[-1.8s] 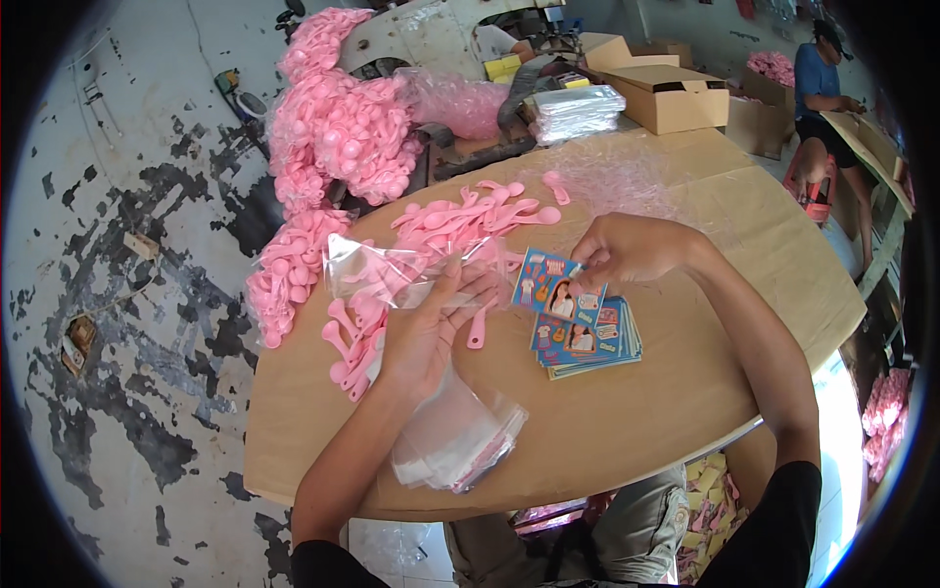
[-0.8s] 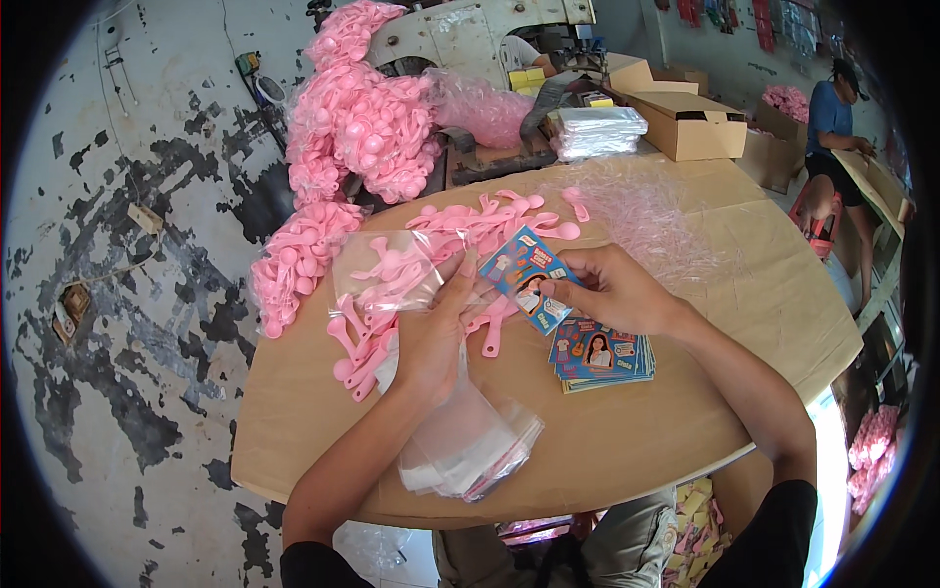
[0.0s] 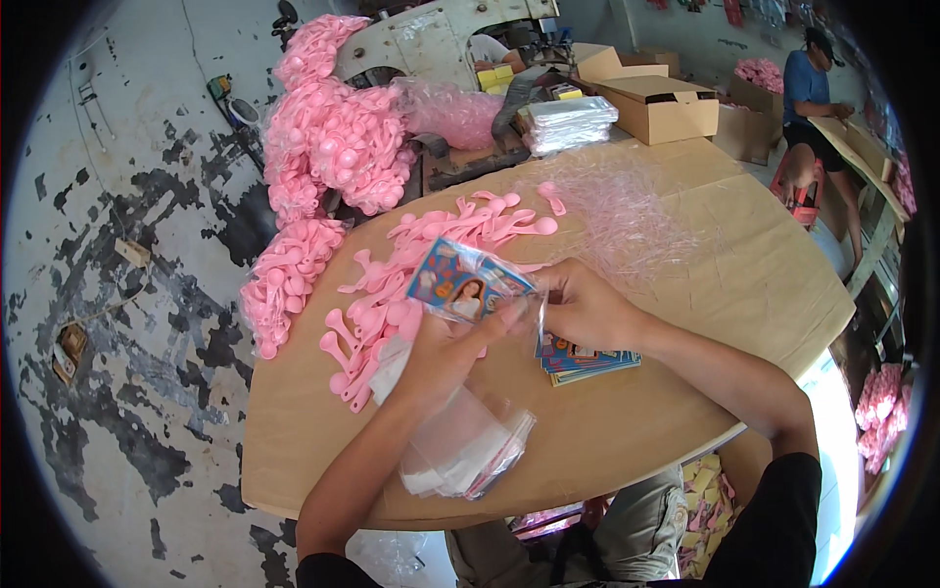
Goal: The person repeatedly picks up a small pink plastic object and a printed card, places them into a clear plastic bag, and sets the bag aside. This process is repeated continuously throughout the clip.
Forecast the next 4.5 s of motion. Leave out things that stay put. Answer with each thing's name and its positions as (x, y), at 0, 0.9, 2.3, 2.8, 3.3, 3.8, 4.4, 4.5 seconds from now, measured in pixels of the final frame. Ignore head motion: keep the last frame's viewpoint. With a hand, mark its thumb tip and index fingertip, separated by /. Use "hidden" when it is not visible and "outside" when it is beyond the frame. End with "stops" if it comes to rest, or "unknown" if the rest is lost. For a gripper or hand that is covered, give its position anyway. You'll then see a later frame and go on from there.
clear plastic bag: (473, 285) (418, 283) (377, 270) (395, 272) (410, 277) (414, 284) (455, 259) (470, 269)
blue printed card with yellow back: (467, 285) (391, 283) (361, 275) (382, 278) (389, 282) (405, 287) (464, 277) (483, 293)
pink plastic scoop: (552, 197) (550, 186) (493, 225) (489, 226) (476, 258) (401, 289) hidden hidden
left hand: (502, 310)/(503, 294) (432, 274)/(415, 237) (379, 250)/(375, 224) (410, 262)/(396, 228) (437, 271)/(420, 233) (423, 273)/(454, 237) (486, 296)/(487, 275) (493, 307)/(501, 293)
right hand: (510, 307)/(500, 312) (561, 207)/(559, 191) (548, 201)/(535, 200) (547, 198)/(537, 196) (530, 250)/(515, 227) (469, 229)/(469, 240) (422, 141)/(447, 157) (443, 149)/(451, 155)

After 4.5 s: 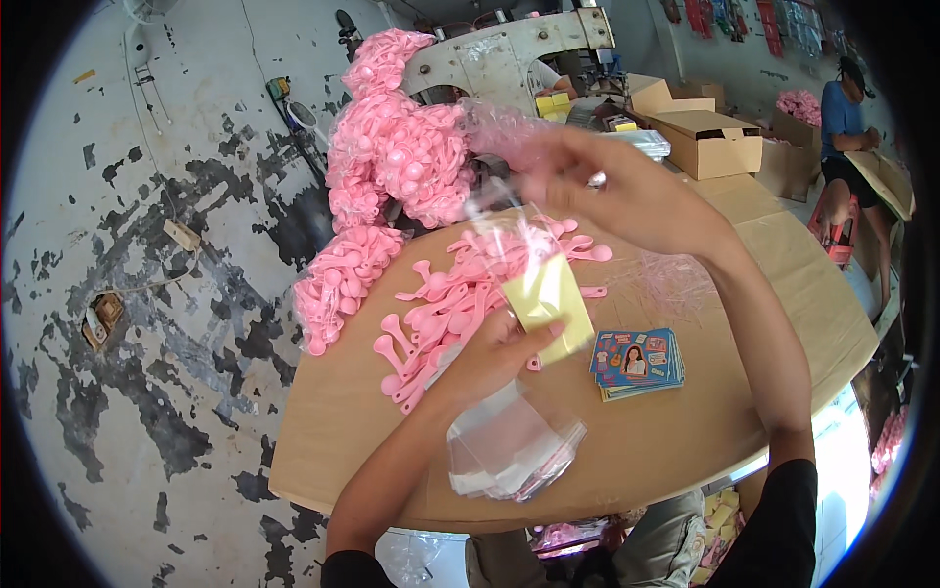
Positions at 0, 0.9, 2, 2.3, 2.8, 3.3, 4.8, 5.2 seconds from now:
clear plastic bag: (536, 287) (546, 346) (539, 312) (561, 343) (548, 353) (553, 354) hidden hidden
blue printed card with yellow back: (548, 309) (548, 367) (540, 331) (561, 358) (546, 369) (553, 361) hidden hidden
pink plastic scoop: hidden (545, 314) (536, 285) (561, 309) (544, 315) (564, 304) hidden hidden
clear plastic bag: hidden hidden hidden hidden hidden hidden (515, 432) (535, 403)
left hand: (556, 323)/(562, 311) (515, 291)/(517, 255) (495, 262)/(510, 247) (517, 280)/(534, 263) (523, 290)/(540, 280) (527, 303)/(545, 290) (491, 430)/(501, 417) (487, 431)/(504, 417)
right hand: (535, 175)/(536, 180) (532, 267)/(527, 249) (672, 162)/(658, 145) (561, 315)/(553, 294) (568, 314)/(555, 305) (592, 301)/(564, 291) (539, 409)/(550, 404) (561, 346)/(558, 339)

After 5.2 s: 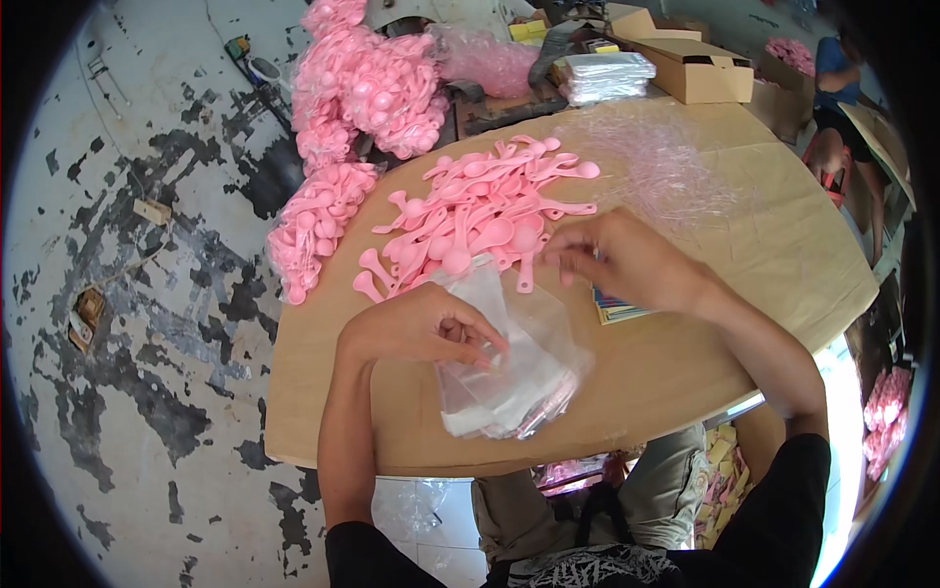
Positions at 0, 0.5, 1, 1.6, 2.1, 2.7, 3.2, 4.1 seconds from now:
clear plastic bag: (532, 331) (532, 337) (528, 237) (458, 224) (440, 233) (460, 230) (511, 257) (415, 225)
blue printed card with yellow back: (614, 300) (614, 300) (614, 300) (606, 207) (542, 224) (523, 241) (474, 264) (388, 226)
left hand: (481, 365)/(498, 348) (472, 368)/(489, 351) (525, 220)/(535, 204) (504, 232)/(506, 219) (480, 214)/(481, 197) (531, 245)/(532, 225) (540, 275)/(520, 213) (437, 205)/(419, 186)
right hand: (556, 266)/(552, 259) (547, 301)/(552, 302) (608, 260)/(606, 242) (609, 215)/(605, 219) (570, 235)/(557, 224) (557, 250)/(546, 252) (547, 254)/(547, 262) (539, 199)/(531, 197)

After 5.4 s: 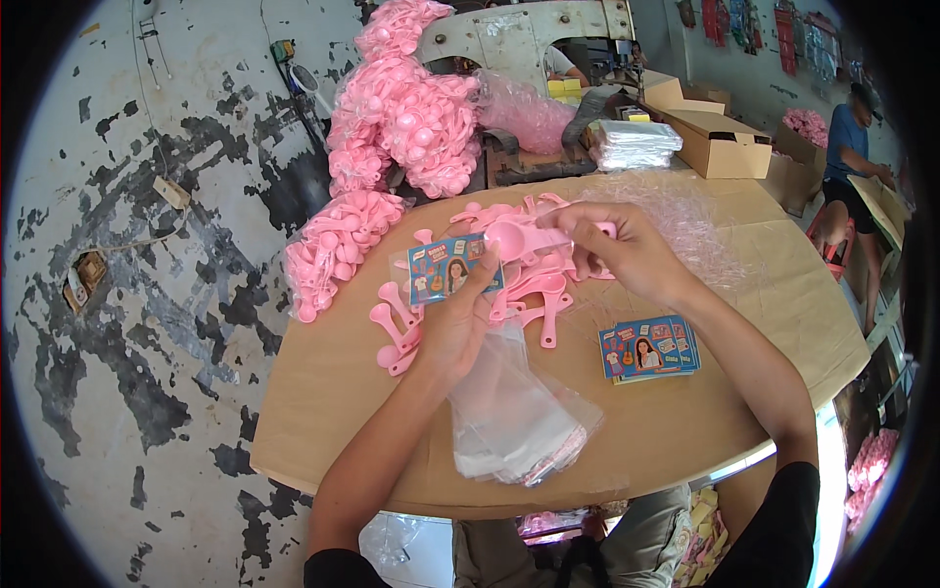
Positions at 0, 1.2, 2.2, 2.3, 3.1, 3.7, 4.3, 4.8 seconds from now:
clear plastic bag: (470, 266) (551, 301) (560, 337) (562, 341) (535, 313) (579, 330) (573, 335) (574, 339)
blue printed card with yellow back: (454, 268) (555, 333) (558, 361) (561, 365) (534, 329) (580, 344) stops
pink plastic scoop: (535, 238) (548, 264) (577, 308) (580, 313) (531, 267) (570, 283) (576, 292) (581, 294)
left hand: (487, 254)/(469, 221) (593, 340)/(591, 284) (541, 275)/(555, 241) (544, 280)/(556, 244) (502, 246)/(512, 215) (543, 274)/(550, 246) (545, 281)/(563, 270) (547, 294)/(565, 281)
right hand: (559, 238)/(544, 231) (577, 213)/(574, 207) (571, 250)/(569, 227) (570, 251)/(568, 230) (691, 196)/(681, 194) (584, 283)/(576, 274) (599, 292)/(582, 284) (622, 293)/(595, 287)

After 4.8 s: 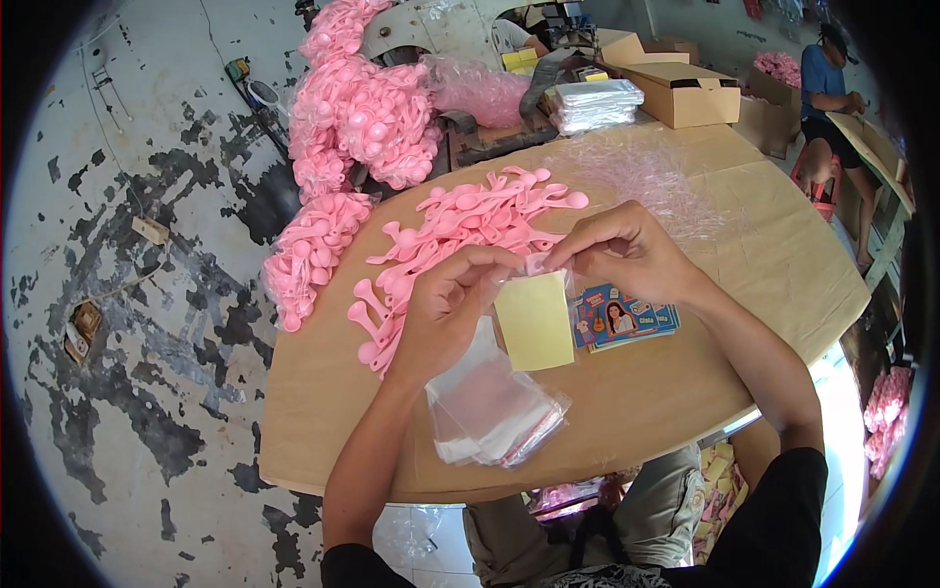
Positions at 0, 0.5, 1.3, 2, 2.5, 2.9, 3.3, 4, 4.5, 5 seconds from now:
clear plastic bag: hidden hidden (493, 380) (520, 347) (515, 263) (494, 291) (486, 288) (469, 281) stops
blue printed card with yellow back: (623, 316) (623, 316) (623, 316) (623, 316) (623, 316) (610, 288) (611, 289) (530, 278) (493, 267) (468, 302)
left hand: (499, 271)/(517, 255) (523, 305)/(515, 294) (485, 431)/(482, 371) (469, 421)/(476, 397) (508, 242)/(528, 231) (504, 267)/(500, 240) (489, 265)/(497, 250) (488, 268)/(497, 252) (501, 271)/(504, 258) (501, 273)/(509, 229)
right hand: (578, 259)/(547, 257) (603, 246)/(572, 250) (554, 367)/(569, 341) (536, 297)/(528, 295) (601, 253)/(606, 243) (610, 297)/(616, 282) (611, 289)/(614, 275) (556, 260)/(543, 257) (549, 278)/(537, 284) (531, 302)/(519, 292)

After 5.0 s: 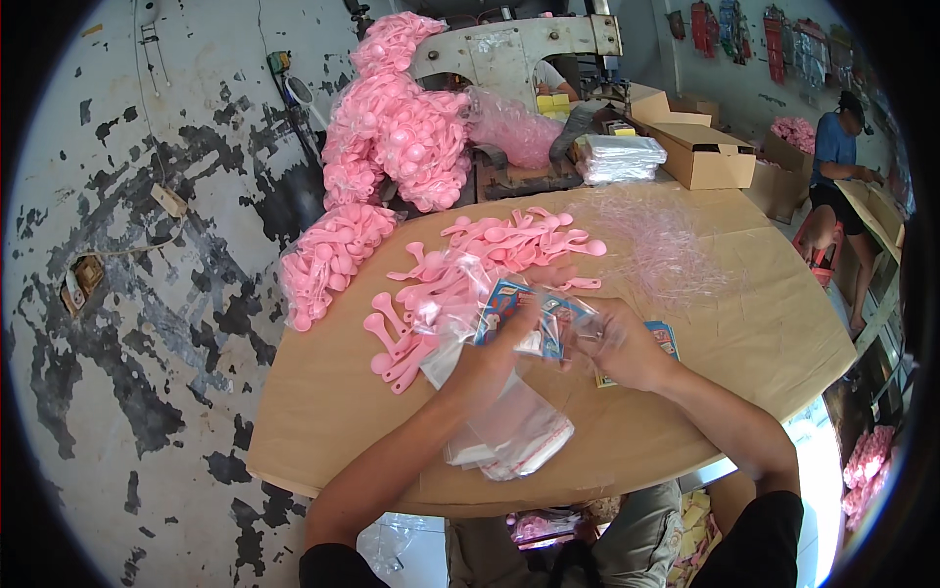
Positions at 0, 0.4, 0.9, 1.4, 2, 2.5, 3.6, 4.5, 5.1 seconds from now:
clear plastic bag: (507, 313) (525, 324) (436, 276) (430, 274) (445, 277) (455, 291) (586, 174) (547, 330) (539, 345)
blue printed card with yellow back: (532, 320) (506, 325) (416, 279) (413, 273) (440, 278) (460, 286) (563, 184) (575, 346) (550, 362)
pink plastic scoop: hidden hidden hidden (568, 242) (540, 240) (556, 249) (673, 153) (548, 305) (545, 308)
left hand: (539, 303)/(547, 265) (570, 363)/(558, 301) (477, 271)/(463, 238) (464, 262)/(453, 230) (473, 264)/(465, 226) (505, 292)/(487, 241) (505, 276)/(516, 256) (530, 301)/(547, 283) (505, 281)/(518, 261)
right hand: (557, 334)/(545, 323) (562, 332)/(551, 324) (539, 317)/(565, 311) (584, 242)/(579, 247) (573, 226)/(565, 246) (551, 261)/(558, 281) (682, 146)/(666, 147) (538, 238)/(538, 235) (530, 265)/(526, 248)

